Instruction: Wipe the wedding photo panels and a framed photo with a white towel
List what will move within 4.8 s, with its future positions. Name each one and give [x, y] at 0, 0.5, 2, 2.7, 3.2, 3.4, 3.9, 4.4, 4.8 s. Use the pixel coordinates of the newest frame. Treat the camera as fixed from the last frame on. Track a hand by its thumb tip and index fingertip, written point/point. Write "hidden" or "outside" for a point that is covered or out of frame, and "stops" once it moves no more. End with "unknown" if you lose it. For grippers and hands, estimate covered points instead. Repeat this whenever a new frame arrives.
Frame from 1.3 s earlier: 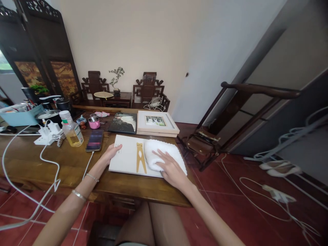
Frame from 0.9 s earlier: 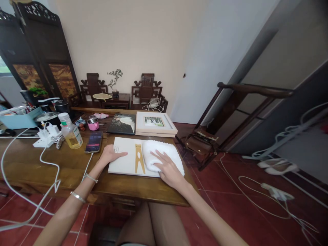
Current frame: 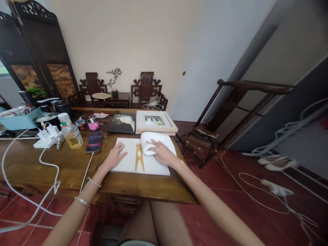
white towel: [157, 143] [159, 151] [151, 155] [145, 165] [142, 146] [145, 164] [137, 143] [142, 155] [128, 139]
right hand: [160, 155]/[147, 152] [165, 164]/[150, 161] [151, 170]/[139, 165] [145, 181]/[134, 176] [137, 157]/[131, 154] [142, 181]/[134, 178] [132, 154]/[127, 149] [141, 167]/[133, 163] [125, 143]/[123, 142]

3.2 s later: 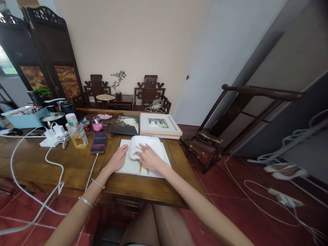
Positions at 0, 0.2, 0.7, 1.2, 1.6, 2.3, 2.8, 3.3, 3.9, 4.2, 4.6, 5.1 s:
white towel: [146, 148] [150, 166] [142, 145] [147, 157] [133, 140] [164, 156] [168, 161] [160, 144] [169, 170] [154, 148] [158, 175] [150, 153]
right hand: [141, 159]/[135, 155] [147, 183]/[138, 180] [136, 156]/[131, 150] [146, 169]/[137, 164] [130, 145]/[127, 143] [171, 170]/[156, 166] [175, 175]/[159, 172] [164, 154]/[152, 151] [177, 184]/[159, 181] [153, 160]/[143, 154] [164, 194]/[148, 191] [148, 166]/[138, 162]

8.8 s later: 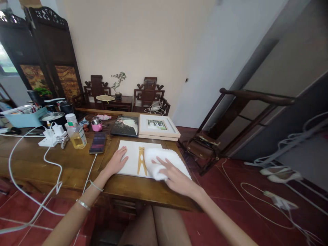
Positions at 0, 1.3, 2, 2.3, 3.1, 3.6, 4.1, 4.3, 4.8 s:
white towel: [165, 163] [163, 150] [167, 165] [160, 147] [156, 146] [152, 164] [145, 158] [147, 173] [138, 149]
right hand: [171, 181]/[157, 178] [165, 163]/[155, 159] [172, 181]/[156, 177] [159, 155]/[150, 152] [153, 153]/[144, 148] [158, 180]/[143, 178] [141, 173]/[132, 169] [147, 194]/[136, 190] [131, 162]/[126, 156]

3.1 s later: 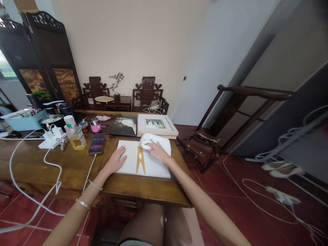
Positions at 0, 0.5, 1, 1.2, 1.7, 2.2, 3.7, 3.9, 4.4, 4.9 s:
white towel: [155, 144] [150, 162] [143, 156] [145, 172] [136, 148] [146, 150] [157, 144] [162, 156] [158, 146] [167, 173]
right hand: [152, 151]/[143, 147] [157, 178]/[142, 176] [140, 172]/[131, 168] [145, 191]/[135, 188] [130, 161]/[125, 155] [144, 158]/[136, 155] [159, 152]/[149, 150] [169, 168]/[155, 166] [162, 156]/[150, 154] [179, 188]/[161, 189]

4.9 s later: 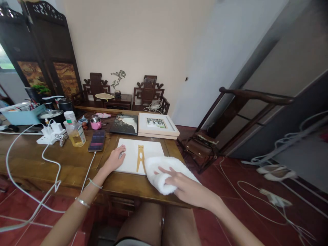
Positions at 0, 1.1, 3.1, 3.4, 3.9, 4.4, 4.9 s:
white towel: [168, 174] [148, 147] hidden [162, 152] [160, 148] [165, 165] [158, 145]
right hand: [180, 189]/[161, 189] [146, 155]/[136, 153] unknown

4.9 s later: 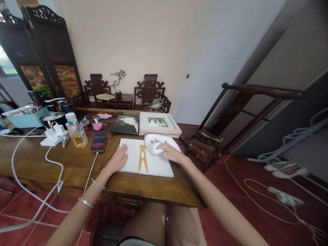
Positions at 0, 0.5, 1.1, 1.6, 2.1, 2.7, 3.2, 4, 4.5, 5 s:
white towel: [160, 144] [170, 168] [161, 144] [169, 173] [153, 146] [153, 157] [147, 152] [142, 149] [146, 157] [138, 161]
left hand: [127, 155]/[129, 148] [128, 155]/[130, 148] [127, 155]/[129, 148] [127, 155]/[130, 148] [126, 154]/[129, 147] [126, 154]/[130, 148] [126, 154]/[129, 148] [126, 154]/[130, 147] [127, 154]/[130, 147] [120, 144]/[123, 141]
right hand: [165, 155]/[153, 153] [178, 179]/[161, 180] [164, 153]/[153, 150] [179, 186]/[162, 187] [153, 157]/[142, 153] [158, 172]/[143, 169] [144, 164]/[136, 160] [138, 161]/[131, 156] [149, 169]/[136, 166] [137, 174]/[126, 171]

